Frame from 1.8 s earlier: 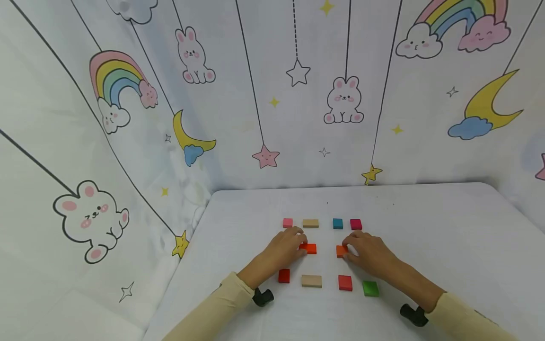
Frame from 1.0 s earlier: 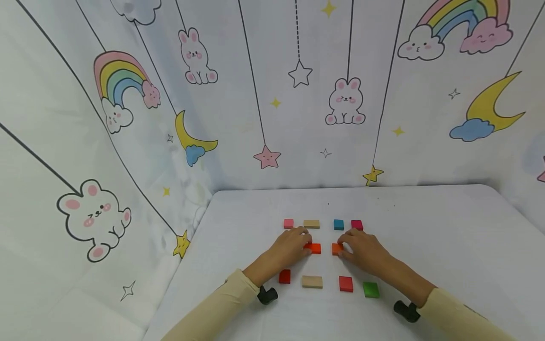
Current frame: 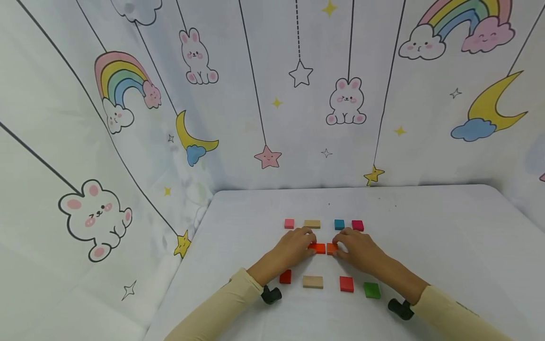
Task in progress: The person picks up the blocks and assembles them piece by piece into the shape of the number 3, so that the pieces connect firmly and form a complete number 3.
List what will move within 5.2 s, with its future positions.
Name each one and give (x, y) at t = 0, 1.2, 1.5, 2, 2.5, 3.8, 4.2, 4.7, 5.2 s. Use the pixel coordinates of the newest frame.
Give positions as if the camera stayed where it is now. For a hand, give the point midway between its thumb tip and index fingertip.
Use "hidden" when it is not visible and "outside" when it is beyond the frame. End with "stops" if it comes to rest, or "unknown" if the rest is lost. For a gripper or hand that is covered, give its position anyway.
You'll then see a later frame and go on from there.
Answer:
magenta square block: (358, 225) (358, 225) (358, 225) (358, 225) (358, 226) (349, 237) (345, 237) (339, 238) (336, 238)
right hand: (336, 253) (336, 246) (348, 232) (363, 228) (364, 229) (354, 242) (350, 242) (345, 242) (341, 242)

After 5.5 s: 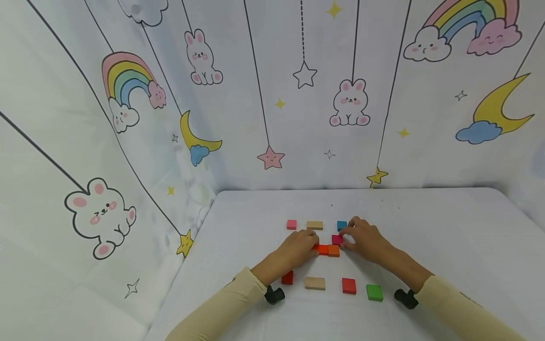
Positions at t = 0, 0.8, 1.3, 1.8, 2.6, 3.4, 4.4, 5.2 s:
right hand: (343, 244) (343, 244) (343, 243) (348, 234) (348, 227) (347, 227) (341, 229) (340, 230)

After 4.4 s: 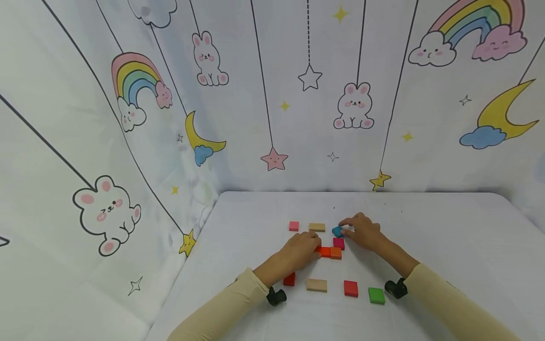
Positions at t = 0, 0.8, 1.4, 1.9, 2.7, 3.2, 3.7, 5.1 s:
right hand: (343, 231) (343, 232) (343, 233) (343, 232) (327, 227) (322, 227) (320, 229) (325, 230)

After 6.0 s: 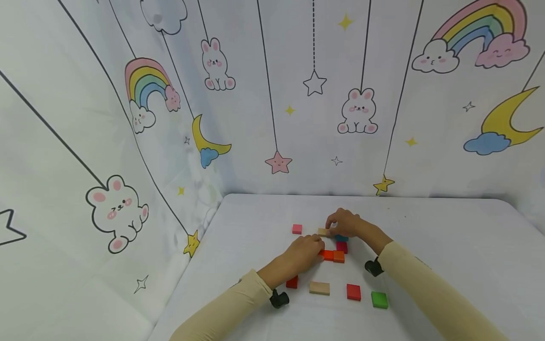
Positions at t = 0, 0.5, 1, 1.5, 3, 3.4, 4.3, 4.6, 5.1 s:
pink square block: (297, 229) (297, 229) (297, 229) (297, 229) (299, 229) (305, 229) (310, 231) stops
right hand: (329, 234) (329, 234) (317, 229) (304, 226) (304, 233) (309, 233) (315, 233) stops

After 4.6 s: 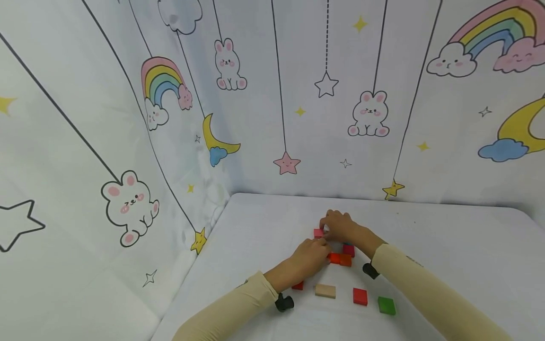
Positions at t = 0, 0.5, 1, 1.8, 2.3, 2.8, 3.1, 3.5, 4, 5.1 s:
green square block: (387, 305) (387, 305) (387, 305) (387, 305) (387, 305) (387, 305) (387, 305) (387, 305) (387, 305) (375, 282)
right hand: (324, 236) (324, 236) (324, 236) (331, 236) (359, 251) (383, 280) (388, 294) (396, 309) (395, 311) (381, 289)

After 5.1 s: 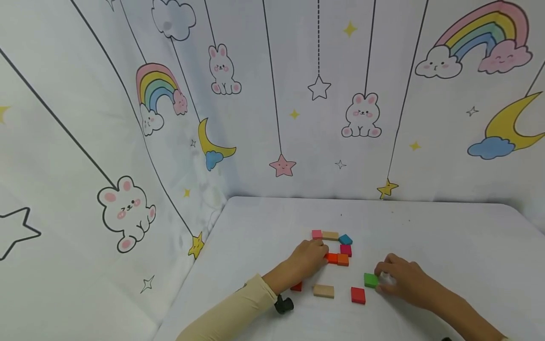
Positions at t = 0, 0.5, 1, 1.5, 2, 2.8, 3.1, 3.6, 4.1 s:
green square block: (371, 280) (360, 276) (352, 273) (348, 271) stops
right hand: (378, 287) (366, 283) (358, 281) (355, 279) (355, 279) (356, 278) (360, 277) (361, 283) (360, 297)

